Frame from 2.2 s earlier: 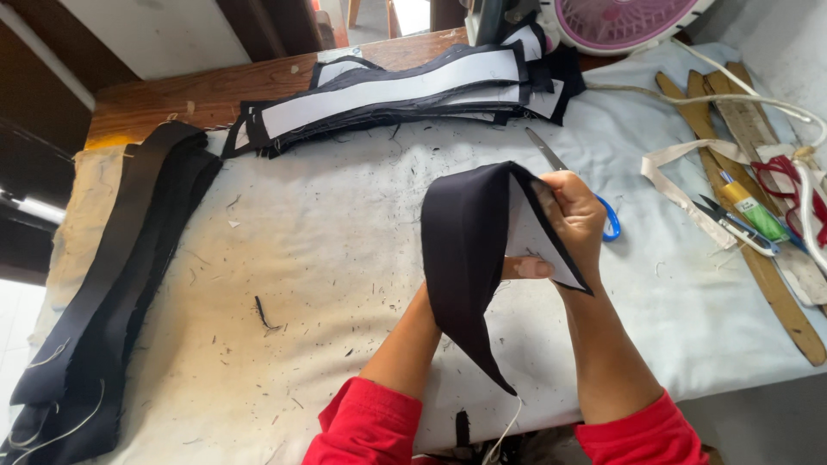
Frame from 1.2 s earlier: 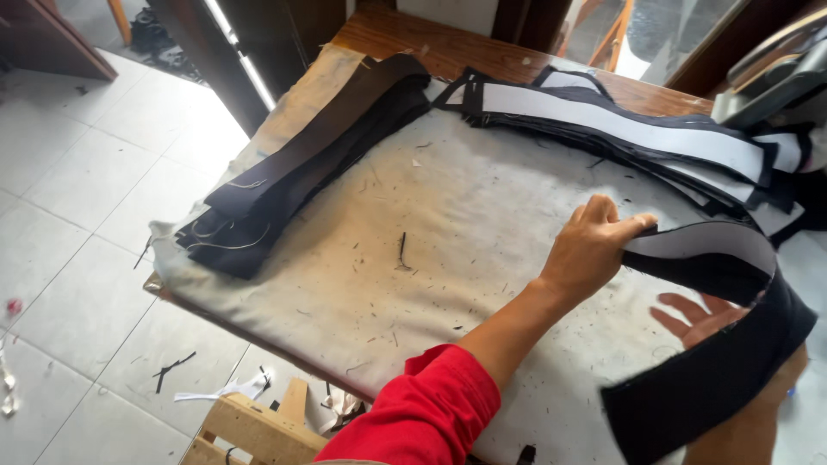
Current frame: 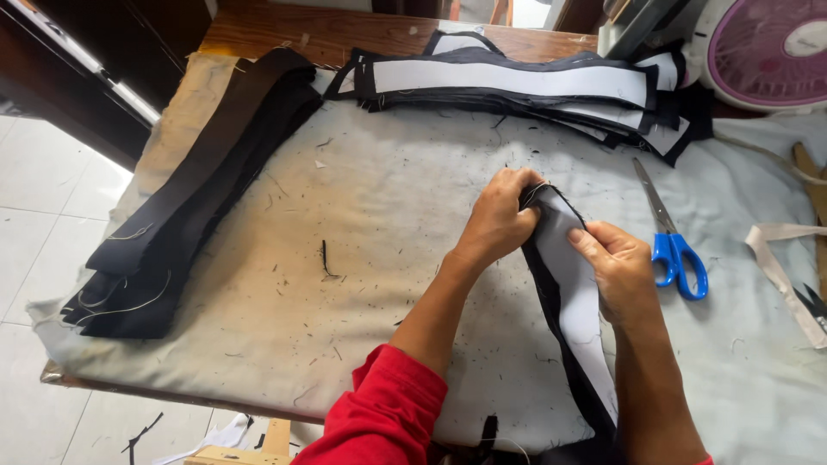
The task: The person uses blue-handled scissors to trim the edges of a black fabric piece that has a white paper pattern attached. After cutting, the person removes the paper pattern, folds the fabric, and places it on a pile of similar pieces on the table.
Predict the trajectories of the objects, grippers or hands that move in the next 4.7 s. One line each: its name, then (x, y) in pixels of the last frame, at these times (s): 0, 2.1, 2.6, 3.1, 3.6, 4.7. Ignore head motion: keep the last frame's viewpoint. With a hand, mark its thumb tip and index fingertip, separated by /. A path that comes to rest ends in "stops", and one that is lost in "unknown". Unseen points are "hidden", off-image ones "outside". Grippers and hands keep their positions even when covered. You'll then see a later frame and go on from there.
black fabric strip with white lining: (575, 310) hidden hidden hidden (583, 309) (563, 331)

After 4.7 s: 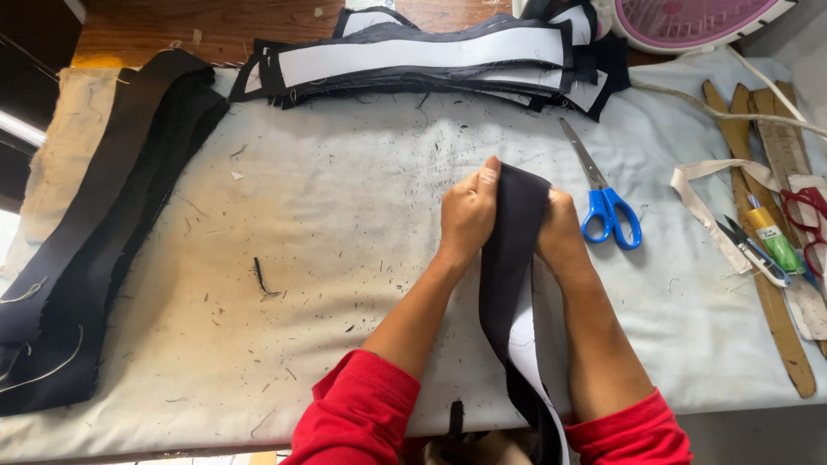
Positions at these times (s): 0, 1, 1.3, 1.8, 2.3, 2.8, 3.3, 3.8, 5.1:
black fabric strip with white lining: (513, 316) (433, 325) (437, 330) (430, 319) (427, 320) (439, 327) stops
left hand: (493, 174)/(501, 189) (459, 163)/(462, 149) (504, 194)/(501, 176) (486, 171)/(487, 168) (466, 170)/(469, 177) (465, 165)/(464, 182) (487, 171)/(481, 181) (466, 163)/(466, 176) (490, 171)/(496, 179)
right hand: (499, 220)/(504, 217) (513, 197)/(491, 196) (507, 207)/(509, 185) (522, 210)/(519, 206) (590, 178)/(577, 186) (619, 166)/(613, 170) (511, 215)/(501, 200) (558, 198)/(545, 201) (585, 165)/(530, 165)

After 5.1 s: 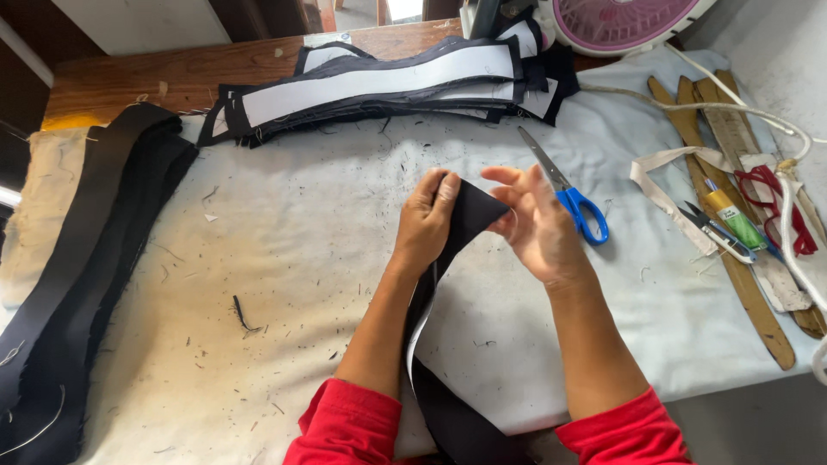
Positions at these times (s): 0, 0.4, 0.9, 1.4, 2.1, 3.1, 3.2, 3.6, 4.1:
black fabric strip with white lining: (419, 336) (414, 335) (414, 338) (427, 338) (381, 242) (394, 204) (405, 213) (390, 236) (438, 254)
left hand: (452, 184)/(460, 191) (437, 181)/(440, 184) (445, 184)/(447, 190) (452, 186)/(454, 193) (218, 226)/(237, 219) (218, 203)/(175, 220) (263, 179)/(210, 191) (487, 216)/(483, 210) (474, 231)/(456, 245)
right hand: (536, 170)/(487, 174) (489, 225)/(484, 235) (535, 185)/(528, 197) (549, 177)/(547, 186) (513, 310)/(483, 307) (554, 178)/(549, 199) (541, 184)/(536, 205) (525, 193)/(526, 211) (548, 176)/(561, 200)

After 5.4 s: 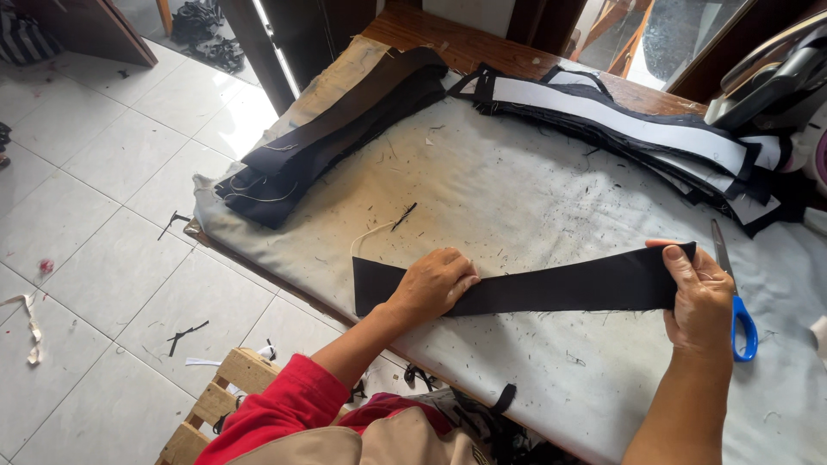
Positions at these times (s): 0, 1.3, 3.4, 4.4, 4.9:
black fabric strip with white lining: (523, 292) (363, 96) (358, 117) stops
stack of black fabric pieces with white patterns: (620, 129) (620, 129) (620, 129) (620, 129) (602, 118)
left hand: (476, 285)/(469, 286) (351, 93)/(338, 89) outside (579, 195)/(608, 196) (557, 193)/(581, 194)
right hand: (670, 252)/(658, 252) (610, 260)/(607, 257) (726, 289)/(726, 291) (660, 225)/(685, 200) (611, 143)/(604, 95)

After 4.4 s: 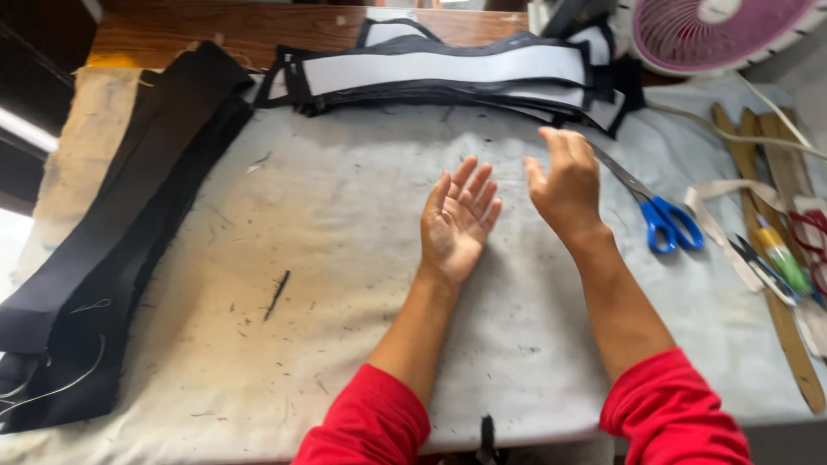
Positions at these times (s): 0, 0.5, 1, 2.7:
stack of black fabric pieces with white patterns: (448, 75) (433, 76) (372, 60) (364, 52)
gray tape dispenser: (562, 15) (562, 15) (562, 15) (814, 48)
left hand: (447, 180)/(475, 167) (424, 187)/(448, 175) (412, 189)/(433, 174) (418, 186)/(436, 174)
right hand: (531, 170)/(544, 137) (452, 98)/(421, 48) (351, 85)/(341, 26) outside

